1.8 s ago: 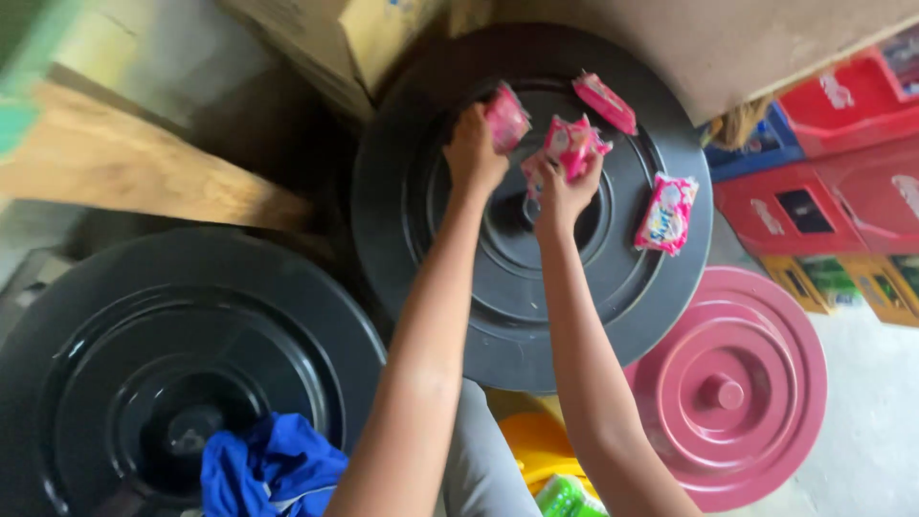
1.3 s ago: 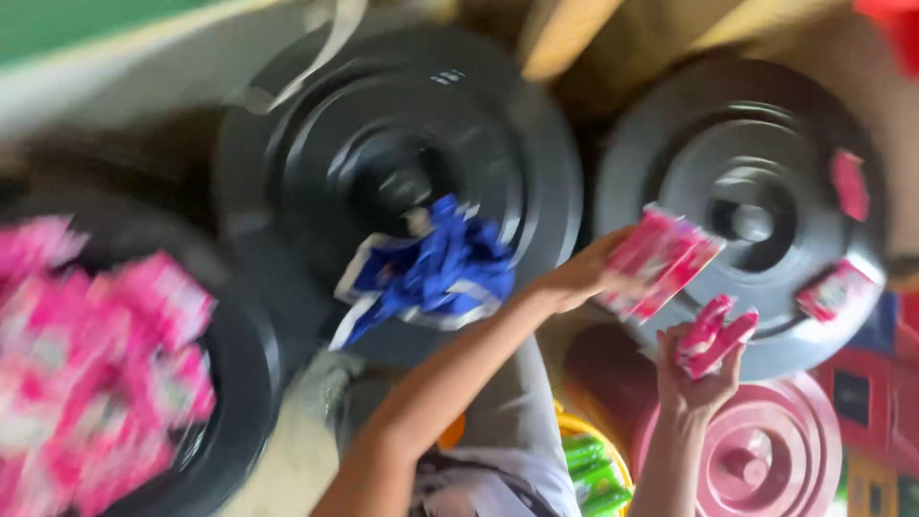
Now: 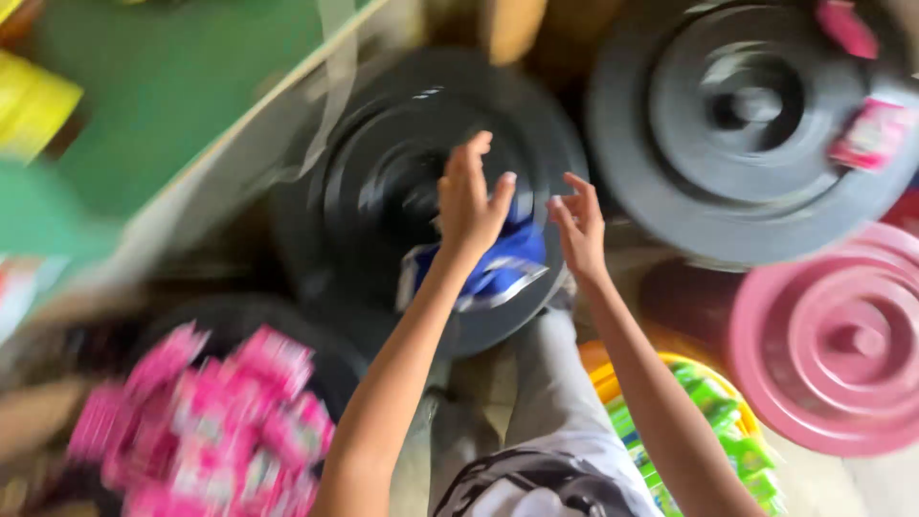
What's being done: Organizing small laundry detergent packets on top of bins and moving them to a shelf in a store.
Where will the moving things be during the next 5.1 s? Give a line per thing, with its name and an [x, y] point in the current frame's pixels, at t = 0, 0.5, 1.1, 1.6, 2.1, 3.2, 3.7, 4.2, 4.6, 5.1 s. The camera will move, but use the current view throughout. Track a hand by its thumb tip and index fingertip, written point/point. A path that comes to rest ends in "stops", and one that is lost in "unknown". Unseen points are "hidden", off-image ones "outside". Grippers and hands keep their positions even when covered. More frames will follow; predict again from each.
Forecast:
pink Surf detergent packet: [847, 27] [749, 6] [795, 60] [417, 275] outside hidden hidden hidden hidden hidden
pink Surf detergent packet: [872, 135] [819, 51] [841, 41] [448, 265] outside hidden hidden hidden hidden hidden
left hand: [514, 181]/[491, 136] [704, 64]/[720, 24] [768, 94]/[735, 99] [437, 255]/[422, 249] [235, 476]/[232, 476] [314, 444]/[274, 446] [329, 452]/[280, 447] [534, 267]/[514, 250] outside outside
right hand: [553, 201]/[565, 176] [743, 111]/[801, 92] [750, 119]/[764, 103] [440, 270]/[442, 260] [275, 463]/[275, 420] [321, 431]/[324, 392] [435, 304]/[426, 289] [661, 108]/[650, 105] [776, 23]/[778, 16] outside

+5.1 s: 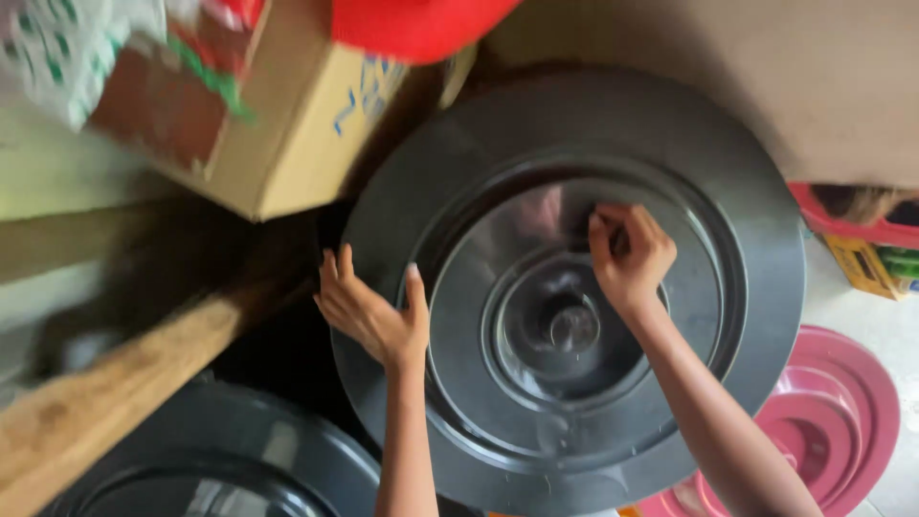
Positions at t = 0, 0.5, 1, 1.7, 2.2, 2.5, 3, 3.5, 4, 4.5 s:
large black lidded bin: [572, 316] [570, 285] [590, 288] [595, 309] [636, 334] [649, 343] [584, 306] [541, 339] stops
left hand: [418, 264]/[348, 245] [415, 232]/[339, 207] [445, 246]/[374, 219] [396, 249]/[328, 255] [422, 349]/[349, 347] [433, 376]/[359, 378] [406, 323]/[348, 339] [393, 429]/[315, 463] outside outside
right hand: [592, 221]/[597, 215] [581, 20]/outside [609, 48]/[621, 42] [635, 25]/[642, 29] [653, 49]/[662, 52] [636, 75]/[640, 57] [797, 281]/[782, 275] [799, 449]/[802, 428] outside outside

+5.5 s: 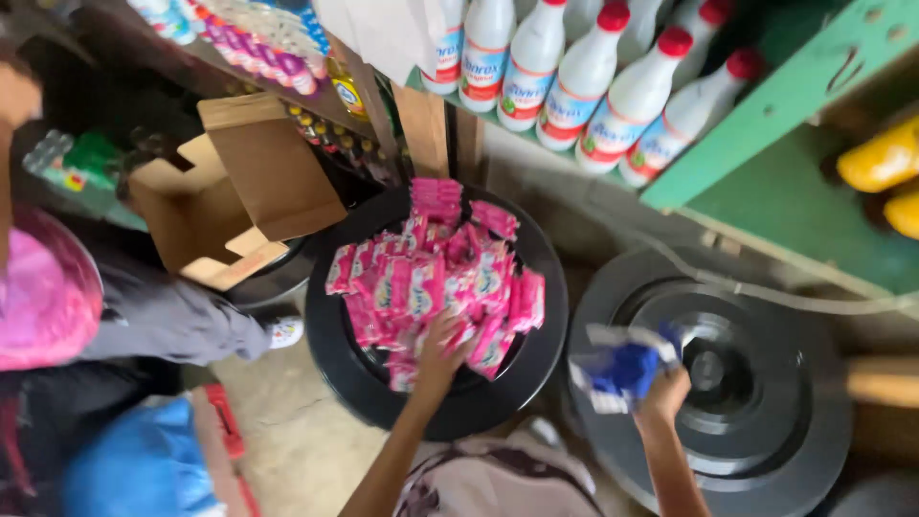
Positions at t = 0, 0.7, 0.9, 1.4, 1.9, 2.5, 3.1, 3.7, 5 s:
blue cloth with white trim: [626, 366] [385, 309] [361, 315] [499, 281] [481, 170] [530, 152] [531, 232] [621, 355] [517, 157]
pink Surf detergent packet: [491, 273] [491, 273] [504, 272] [421, 243] [422, 304] [455, 236] [475, 215] [719, 355] outside
left hand: [476, 346]/[455, 312] [352, 278]/[355, 286] [337, 277]/[339, 288] [506, 304]/[502, 265] [526, 237]/[521, 194] [554, 193]/[528, 170] [598, 293]/[558, 241] [660, 369]/[640, 351] [527, 100]/[488, 151]
right hand: [656, 368]/[648, 348] [510, 292]/[531, 297] [500, 298]/[522, 301] [511, 318]/[493, 292] [505, 279]/[504, 247] [547, 238]/[589, 197] [585, 227]/[571, 193] [681, 364]/[715, 357] outside

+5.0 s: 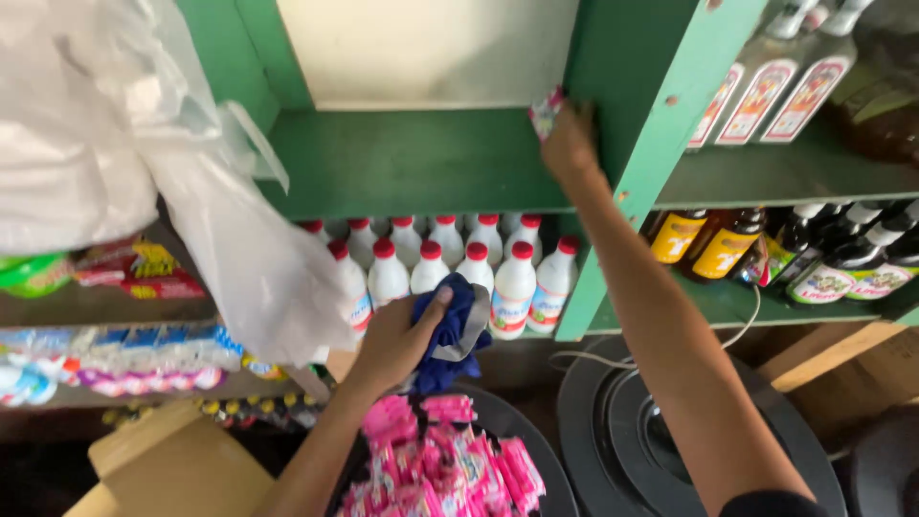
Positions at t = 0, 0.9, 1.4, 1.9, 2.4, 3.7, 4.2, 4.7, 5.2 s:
blue cloth with white trim: [448, 330] [429, 113] outside outside outside [376, 329] [401, 261] [450, 222] [412, 150]
pink Surf detergent packet: [549, 115] [562, 100] [562, 100] [562, 100] [562, 100] [562, 100] [562, 100] [562, 100] hidden
pink Surf detergent packet: hidden hidden hidden [411, 467] [430, 465] [435, 313] [436, 244] [498, 180] [596, 92]
left hand: [443, 297]/[426, 341] [447, 110]/[415, 98] outside outside outside [364, 274]/[365, 261] [383, 234]/[416, 220] [482, 191]/[451, 218] [438, 134]/[406, 146]
right hand: [552, 128]/[555, 112] [546, 157]/[551, 148] [480, 409]/[470, 390] [402, 494]/[426, 459] [432, 482]/[447, 472] [447, 305]/[468, 274] [463, 251]/[470, 231] [497, 229]/[507, 190] [619, 75]/[601, 91]

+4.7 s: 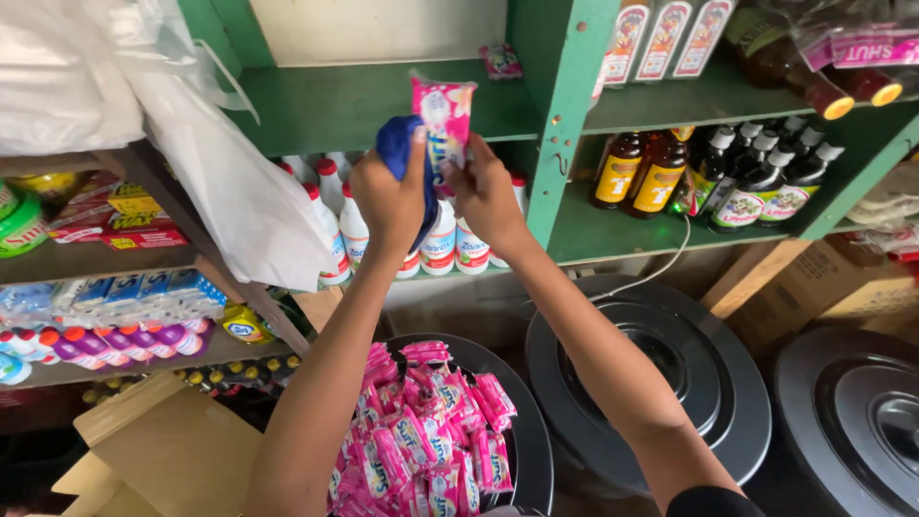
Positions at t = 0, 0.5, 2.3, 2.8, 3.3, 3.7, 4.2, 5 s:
blue cloth with white trim: [406, 165] [370, 124] [310, 428] [309, 506] outside [312, 427] [268, 482] outside
pink Surf detergent packet: [442, 129] [526, 71] hidden hidden hidden hidden hidden hidden
left hand: [429, 133]/[408, 165] [391, 108]/[364, 122] [292, 383]/[287, 395] [262, 470]/[264, 484] outside [327, 454]/[274, 428] [278, 514]/[207, 493] outside
right hand: [446, 169]/[452, 139] [542, 54]/[530, 69] unknown

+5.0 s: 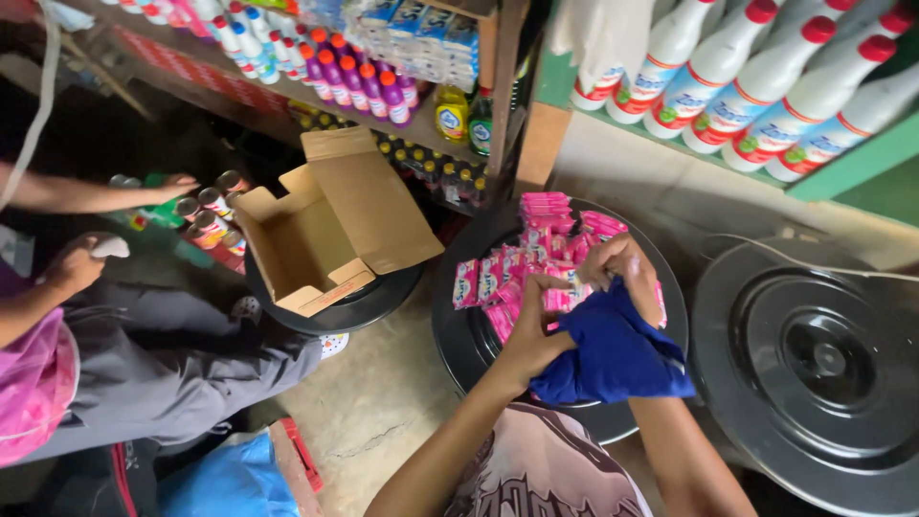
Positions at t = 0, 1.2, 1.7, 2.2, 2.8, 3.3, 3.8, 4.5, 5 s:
blue cloth with white trim: [615, 353] [569, 290] [582, 281] [574, 280] [578, 278] [586, 313] [659, 258] [551, 267] [403, 284]
left hand: [585, 331]/[567, 283] [537, 315]/[527, 313] [546, 340]/[569, 305] [543, 330]/[560, 295] [534, 330]/[534, 330] [581, 314]/[613, 274] [629, 243]/[663, 234] [539, 258]/[530, 213] [375, 257]/[379, 254]
right hand: [622, 257]/[597, 269] [555, 322]/[554, 308] [593, 307]/[587, 285] [571, 306]/[568, 288] [578, 293]/[592, 263] [604, 319]/[634, 262] [657, 259]/[658, 199] [596, 243]/[566, 173] [569, 178]/[590, 144]

